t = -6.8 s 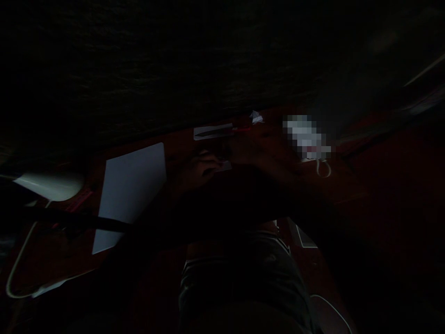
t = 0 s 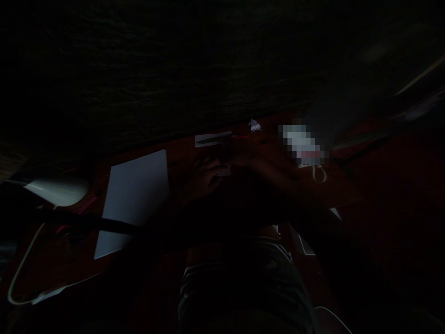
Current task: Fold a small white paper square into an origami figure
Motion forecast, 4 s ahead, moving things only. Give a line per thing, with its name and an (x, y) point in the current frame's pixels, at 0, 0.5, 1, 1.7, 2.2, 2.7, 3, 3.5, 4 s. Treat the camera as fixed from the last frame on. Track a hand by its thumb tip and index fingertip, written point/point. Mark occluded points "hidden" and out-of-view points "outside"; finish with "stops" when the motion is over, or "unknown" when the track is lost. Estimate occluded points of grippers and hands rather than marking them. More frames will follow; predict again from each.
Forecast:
small white folded origami paper: (224, 170) (224, 170) (223, 169) (219, 164) (210, 154) (211, 162) (209, 158) (207, 157) (212, 163)
left hand: (220, 178)/(230, 170) (219, 178)/(229, 171) (219, 178)/(228, 169) (213, 166)/(213, 160) (206, 156)/(200, 157) (209, 158)/(205, 155) (214, 163)/(208, 158) (214, 162)/(210, 161) (215, 169)/(208, 154)

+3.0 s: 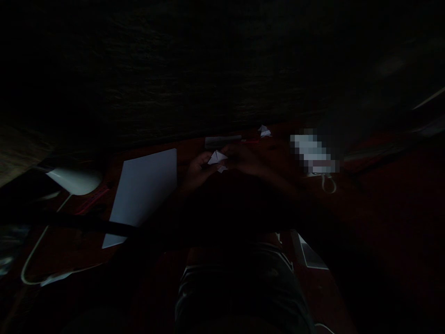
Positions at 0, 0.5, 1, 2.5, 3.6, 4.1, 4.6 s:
small white folded origami paper: (218, 160) (216, 159) (220, 165) (222, 169) stops
left hand: (223, 165)/(216, 160) (222, 164)/(218, 162) (223, 171)/(216, 156) (217, 174)/(225, 174) stops
right hand: (218, 165)/(221, 159) (217, 162)/(216, 151) (223, 161)/(221, 160) (228, 167)/(224, 166) (226, 165)/(218, 164) stops

